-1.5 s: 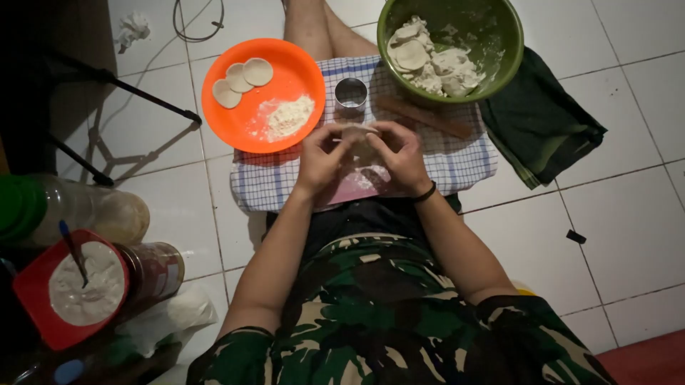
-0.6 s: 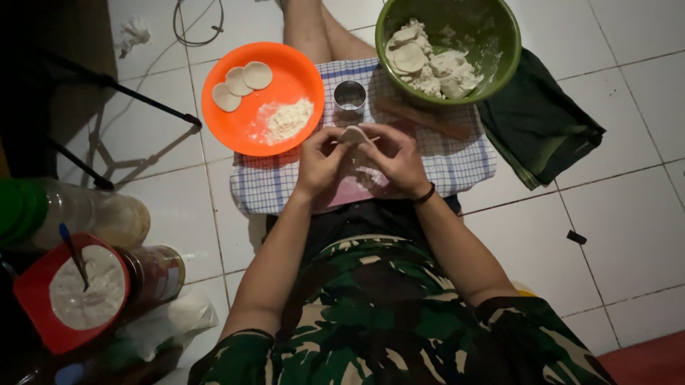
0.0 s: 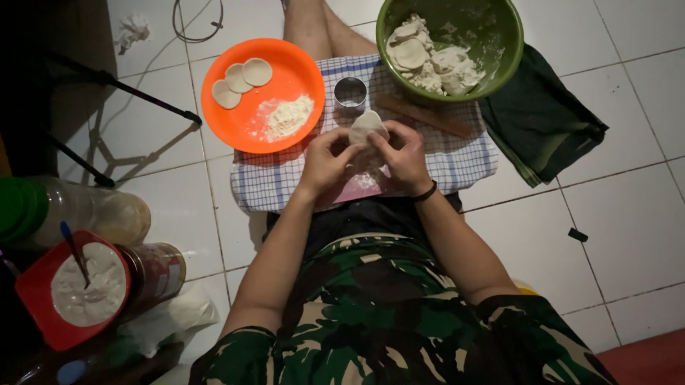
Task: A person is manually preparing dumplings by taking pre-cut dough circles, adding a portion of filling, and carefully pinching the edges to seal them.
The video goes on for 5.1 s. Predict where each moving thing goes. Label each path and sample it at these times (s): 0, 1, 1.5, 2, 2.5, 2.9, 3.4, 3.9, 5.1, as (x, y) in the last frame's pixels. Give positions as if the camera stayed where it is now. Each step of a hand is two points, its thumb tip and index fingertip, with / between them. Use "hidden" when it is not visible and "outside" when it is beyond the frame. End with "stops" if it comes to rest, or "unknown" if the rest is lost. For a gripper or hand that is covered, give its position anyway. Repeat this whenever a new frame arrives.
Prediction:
round white dough wrapper: (366, 128) (355, 131) (352, 137) (347, 133) (356, 134) (366, 137) (362, 141) (354, 143) (353, 141)
left hand: (366, 148)/(363, 136) (346, 127)/(344, 123) (355, 138)/(347, 126) (354, 133)/(343, 108) (349, 129)/(351, 121) (353, 132)/(355, 133) (363, 144)/(361, 137) (347, 134)/(345, 131) (362, 143)/(356, 137)
right hand: (368, 136)/(370, 134) (364, 134)/(364, 128) (359, 142)/(358, 137) (360, 138)/(358, 130) (361, 139)/(365, 130) (365, 139)/(366, 132) (359, 143)/(357, 134) (351, 151)/(354, 135) (365, 140)/(365, 131)

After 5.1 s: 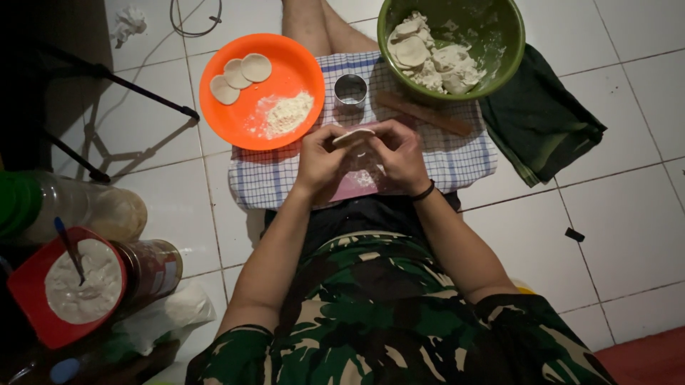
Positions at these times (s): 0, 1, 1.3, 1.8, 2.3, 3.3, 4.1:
left hand: (361, 141)/(356, 135) (354, 137)/(358, 132) (362, 139)/(361, 133) (353, 134)/(354, 128) (358, 143)/(351, 131) (355, 133)/(347, 123) (348, 123)/(352, 114)
right hand: (365, 137)/(365, 129) (372, 128)/(365, 125) (365, 136)/(361, 133) (357, 145)/(359, 125) (353, 154)/(350, 132) (349, 146)/(351, 122) (371, 124)/(373, 114)

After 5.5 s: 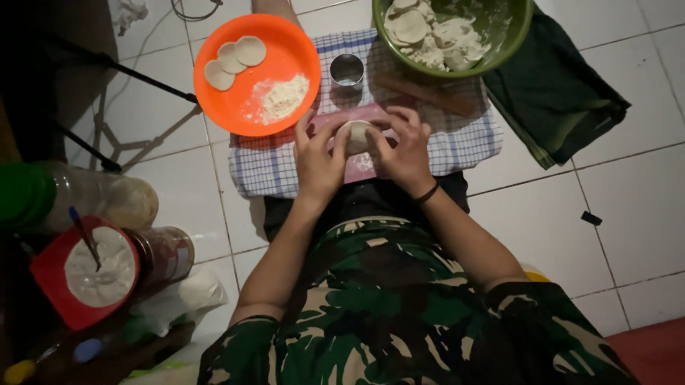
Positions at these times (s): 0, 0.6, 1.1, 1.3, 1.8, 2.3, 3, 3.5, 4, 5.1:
round white dough wrapper: (356, 136) (359, 135) (357, 132) (357, 133) (352, 132) (344, 148) (276, 134) (281, 141) (284, 140) (322, 140)
left hand: (350, 131)/(344, 122) (350, 129)/(346, 120) (348, 128)/(345, 120) (349, 128)/(347, 119) (347, 125)/(350, 115) (327, 144)/(329, 128) (261, 127)/(262, 117) (267, 134)/(268, 123) (270, 134)/(271, 122) (310, 130)/(311, 119)
right hand: (367, 132)/(372, 123) (369, 124)/(376, 117) (365, 128)/(372, 120) (365, 128)/(372, 120) (352, 107)/(356, 106) (312, 91)/(307, 85) (301, 104)/(303, 102) (297, 98)/(295, 98) (295, 95)/(295, 96) (365, 148)/(365, 142)

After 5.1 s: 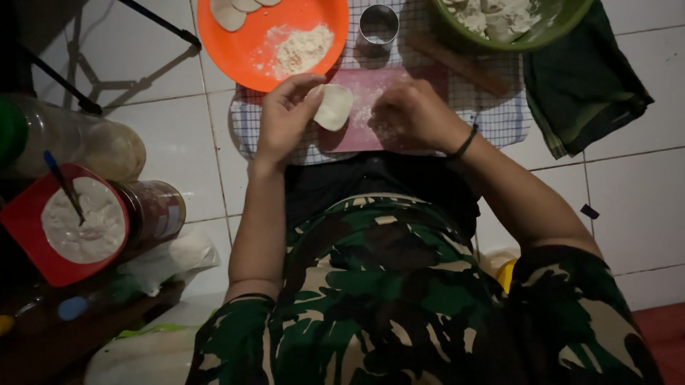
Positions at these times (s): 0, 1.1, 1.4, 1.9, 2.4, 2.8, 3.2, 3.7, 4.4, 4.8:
round white dough wrapper: (333, 106) (327, 106) (343, 107) (393, 112) (385, 113) (384, 108) (383, 112) (379, 111) (378, 121) (386, 115)
left hand: (320, 94)/(322, 81) (313, 96)/(314, 80) (333, 96)/(335, 81) (387, 107)/(392, 99) (370, 103)/(373, 98) (363, 105)/(368, 97) (362, 106)/(366, 99) (361, 105)/(365, 99) (359, 109)/(364, 104) (344, 118)/(346, 111)
right hand: (378, 120)/(379, 114) (382, 114)/(381, 109) (416, 99)/(412, 89) (416, 96)/(416, 88) (397, 106)/(395, 99) (389, 131)/(381, 106) (399, 126)/(390, 106) (385, 129)/(383, 103) (376, 106)/(369, 95) (328, 55)/(323, 38)

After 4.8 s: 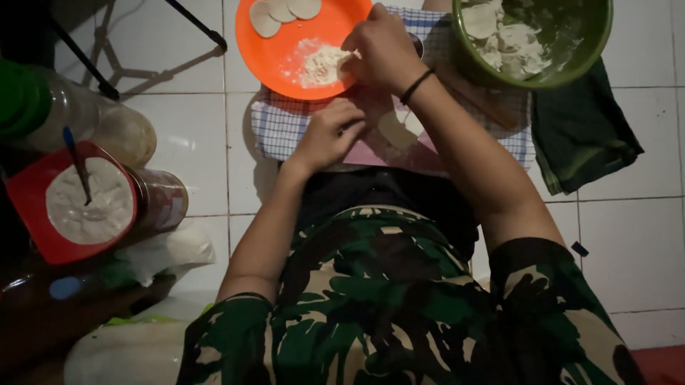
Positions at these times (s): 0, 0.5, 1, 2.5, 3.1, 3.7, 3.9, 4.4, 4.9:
left hand: (360, 127)/(363, 120) (323, 83)/(321, 62) (323, 81)/(322, 68) (320, 68)/(316, 61) (322, 64)/(312, 71) (378, 122)/(382, 111) (385, 121)/(389, 110) stops
right hand: (351, 66)/(349, 49) (353, 63)/(348, 57) (359, 56)/(358, 60) (340, 57)/(339, 60) (343, 61)/(340, 64) (404, 120)/(397, 114) (405, 128)/(399, 118) (396, 130)/(389, 125) (399, 154)/(396, 128)

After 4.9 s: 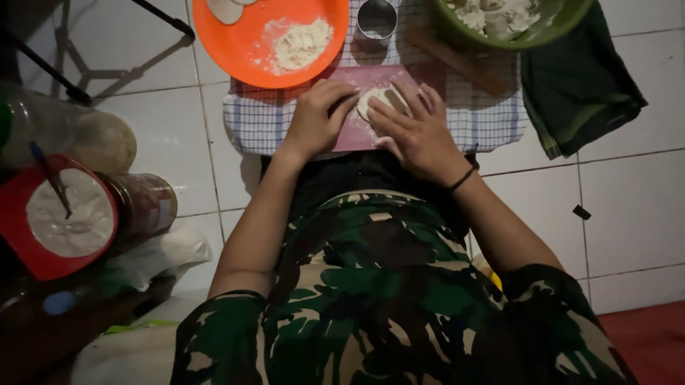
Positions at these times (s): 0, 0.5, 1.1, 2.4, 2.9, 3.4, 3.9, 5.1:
round white dough wrapper: (378, 106) (381, 109) (376, 111) (377, 110) (379, 137) (385, 137) (377, 128) (378, 105)
left hand: (356, 100)/(359, 94) (352, 105)/(357, 90) (353, 105)/(357, 94) (368, 121)/(369, 111) (368, 148)/(379, 133) (372, 148)/(380, 132) (363, 142)/(369, 135) (364, 114)/(359, 114)
right hand: (376, 137)/(369, 111) (359, 147)/(359, 96) (384, 136)/(381, 98) (381, 124)/(380, 95) (387, 154)/(382, 129) (395, 154)/(389, 127) (383, 149)/(375, 135) (382, 122)/(383, 121)

